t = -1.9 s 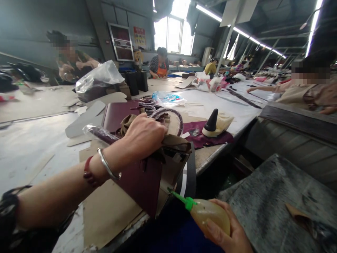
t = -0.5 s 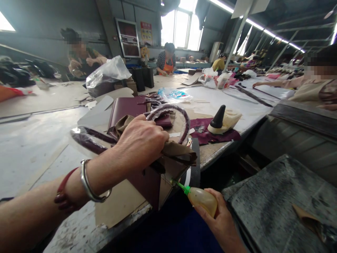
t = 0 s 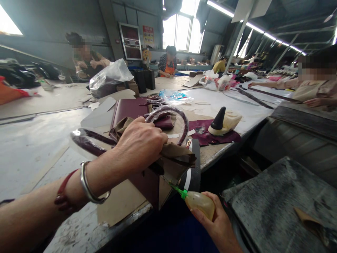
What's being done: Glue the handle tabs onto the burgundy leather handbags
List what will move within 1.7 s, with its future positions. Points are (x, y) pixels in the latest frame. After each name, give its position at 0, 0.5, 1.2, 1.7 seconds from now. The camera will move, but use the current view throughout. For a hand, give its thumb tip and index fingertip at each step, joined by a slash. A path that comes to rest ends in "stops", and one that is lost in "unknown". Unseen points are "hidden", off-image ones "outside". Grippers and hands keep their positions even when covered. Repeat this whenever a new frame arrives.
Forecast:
burgundy leather handbag with tan lining and wrapped handles: (150, 169) (149, 171) (149, 175) (131, 185)
glue squeeze bottle with green nozzle: (200, 204) (196, 213) (192, 223) (195, 217)
left hand: (156, 145)/(155, 149) (154, 147)/(154, 150) (145, 158)/(145, 164) (130, 180)/(133, 185)
right hand: (196, 208)/(202, 196) (192, 216)/(199, 203) (189, 228)/(196, 212) (191, 222)/(198, 206)

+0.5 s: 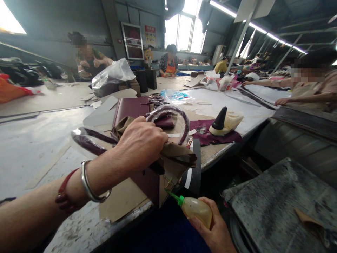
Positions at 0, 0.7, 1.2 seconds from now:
burgundy leather handbag with tan lining and wrapped handles: (151, 169) (151, 172) (134, 182)
glue squeeze bottle with green nozzle: (196, 211) (192, 221) (195, 215)
left hand: (156, 145)/(155, 149) (147, 156)/(148, 161) (133, 176)/(136, 182)
right hand: (193, 214)/(199, 202) (190, 225)/(196, 211) (191, 219)/(198, 205)

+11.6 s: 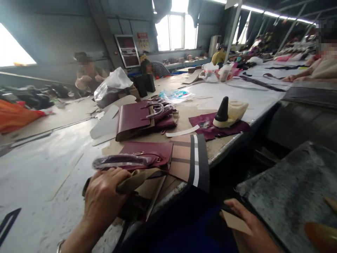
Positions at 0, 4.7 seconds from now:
small black and tan material piece: (233, 219) (280, 217)
right hand: (225, 219)/(220, 210) (285, 200)/(280, 203)

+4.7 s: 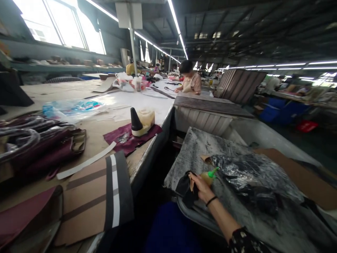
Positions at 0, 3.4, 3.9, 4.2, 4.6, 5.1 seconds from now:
burgundy leather handbag with tan lining and wrapped handles: hidden hidden (116, 116) (111, 114) (109, 116) (107, 114)

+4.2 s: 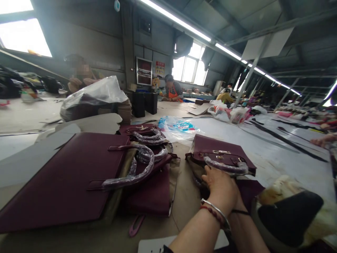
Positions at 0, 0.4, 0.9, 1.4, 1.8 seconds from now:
left hand: (227, 178)/(221, 168) (220, 183)/(214, 167) (204, 200)/(209, 192) (189, 159)/(184, 150) (184, 161)/(185, 157)

